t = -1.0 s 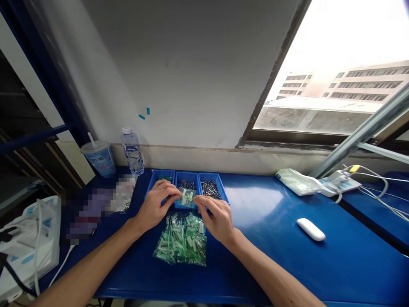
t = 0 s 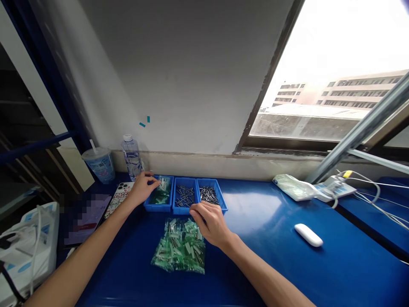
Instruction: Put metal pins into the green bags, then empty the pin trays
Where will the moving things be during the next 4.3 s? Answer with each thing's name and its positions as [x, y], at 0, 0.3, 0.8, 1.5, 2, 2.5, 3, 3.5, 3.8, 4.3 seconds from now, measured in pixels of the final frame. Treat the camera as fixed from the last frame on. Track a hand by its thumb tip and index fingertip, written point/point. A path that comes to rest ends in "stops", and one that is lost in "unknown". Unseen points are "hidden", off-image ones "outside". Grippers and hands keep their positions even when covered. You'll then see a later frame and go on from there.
small green zip bag of pins: [176, 230] [176, 230] [176, 230] [178, 232] [188, 204] [185, 202] [185, 204] [183, 210] [183, 208] [185, 204]
left hand: [160, 179]/[157, 183] [163, 183]/[164, 186] [165, 191]/[166, 188] [171, 196]/[178, 191] [184, 209]/[180, 210] [179, 198]/[176, 199] [182, 203]/[182, 205] [186, 206]/[183, 210] [184, 203]/[177, 198] [183, 203]/[183, 203]
right hand: [192, 210]/[190, 215] [191, 212]/[190, 218] [173, 262]/[173, 234] [178, 244]/[176, 225] [187, 214]/[192, 205] [195, 209]/[186, 201] [191, 210]/[190, 210] [188, 210]/[190, 203] [195, 211]/[184, 209] [194, 206]/[189, 208]

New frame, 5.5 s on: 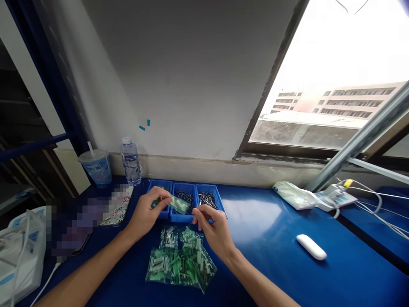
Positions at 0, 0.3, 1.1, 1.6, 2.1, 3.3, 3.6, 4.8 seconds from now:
small green zip bag of pins: [180, 205] [158, 198] [161, 197] [162, 198] hidden [159, 193] stops
small green zip bag of pins: [169, 238] [169, 238] [169, 238] [169, 237] [180, 226] [189, 207] [186, 211] [181, 213]
left hand: [171, 197]/[170, 201] [156, 190]/[156, 190] [160, 198]/[161, 199] [159, 197]/[161, 195] [164, 197]/[172, 187] [175, 213]/[187, 211] [176, 213]/[183, 211] [183, 213]/[177, 206]
right hand: [193, 209]/[193, 219] [181, 229]/[182, 238] [170, 245]/[167, 228] [171, 244]/[166, 222] [183, 219]/[185, 220] [196, 208]/[199, 208] [196, 213]/[191, 209] [192, 217]/[182, 215]

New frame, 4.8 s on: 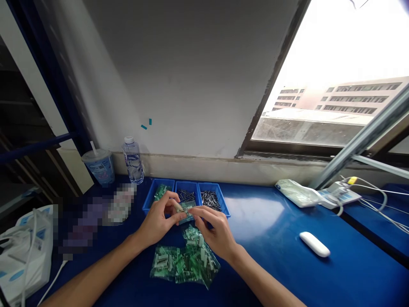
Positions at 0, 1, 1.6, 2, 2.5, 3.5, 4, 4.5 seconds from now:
small green zip bag of pins: [185, 211] [188, 208] [164, 190] [163, 197] [163, 197] [162, 194] stops
small green zip bag of pins: [164, 262] [164, 262] [164, 262] [164, 262] [167, 260] [189, 215] stops
left hand: [186, 212]/[180, 204] [178, 205]/[184, 209] [160, 186]/[160, 181] [162, 193]/[162, 197] [165, 192]/[164, 203] [179, 212]/[185, 211] [182, 213]/[182, 211] [184, 214]/[183, 212]
right hand: [195, 215]/[186, 214] [197, 210]/[195, 210] [198, 208]/[205, 225] [171, 267]/[172, 245] [168, 274]/[164, 249] [196, 207]/[197, 209] [189, 215]/[193, 223] [190, 213]/[194, 207]

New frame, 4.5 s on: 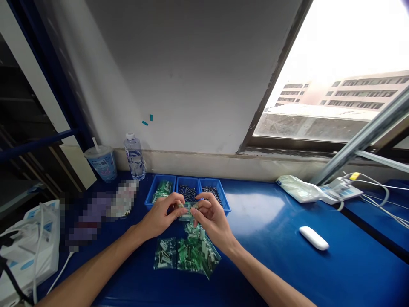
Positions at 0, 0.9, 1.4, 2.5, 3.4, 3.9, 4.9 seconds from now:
small green zip bag of pins: [189, 211] [186, 207] [164, 188] stops
small green zip bag of pins: [166, 253] [166, 253] [166, 253] [164, 248] [186, 209] [191, 204] [190, 205]
left hand: [186, 209]/[184, 206] [180, 201]/[183, 203] [162, 178]/[163, 179] [161, 181]/[166, 176] [182, 207]/[185, 206] [179, 204]/[191, 204] [182, 202]/[185, 202]
right hand: [192, 207]/[195, 202] [192, 205]/[194, 215] [188, 210]/[187, 219] [166, 259]/[168, 255] [196, 210]/[189, 205] [199, 206]/[201, 199] [198, 206]/[195, 204]

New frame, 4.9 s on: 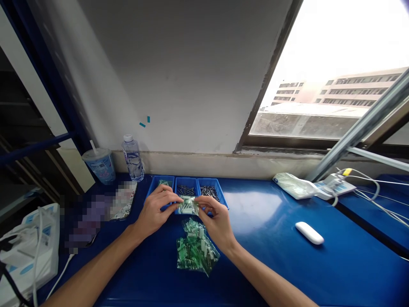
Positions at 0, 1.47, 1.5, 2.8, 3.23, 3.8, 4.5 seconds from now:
small green zip bag of pins: [188, 205] [167, 191] [167, 192] [163, 187] stops
small green zip bag of pins: [188, 254] [186, 251] [186, 249] [192, 217] [186, 206] [189, 205] [193, 203]
left hand: [180, 202]/[183, 202] [166, 187]/[169, 185] [166, 188]/[169, 185] [183, 214]/[194, 211] [184, 205]/[183, 206] [190, 208]/[177, 217] [186, 207]/[186, 205]
right hand: [196, 205]/[193, 204] [173, 253]/[176, 238] [173, 259]/[176, 239] [193, 201]/[196, 203] [188, 212]/[188, 210] [191, 206]/[193, 216] [194, 205]/[195, 198]

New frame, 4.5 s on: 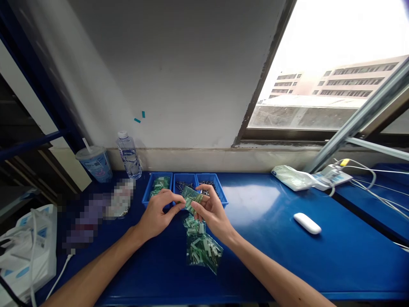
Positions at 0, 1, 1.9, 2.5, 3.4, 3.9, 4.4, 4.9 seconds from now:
small green zip bag of pins: [191, 200] [187, 201] [184, 204] [185, 205] [162, 185] [162, 189] [163, 188] [161, 184]
left hand: [184, 203]/[184, 202] [184, 204]/[180, 207] [182, 206]/[181, 206] [181, 198]/[182, 199] [157, 178]/[156, 186] [158, 184]/[158, 189] [167, 189]/[161, 202] [169, 199]/[180, 199]
right hand: [192, 201]/[193, 194] [187, 205]/[191, 211] [192, 209]/[188, 198] [197, 203]/[187, 198] [191, 206]/[199, 219] [186, 220]/[193, 219] [186, 230]/[189, 218] [194, 202]/[202, 215]

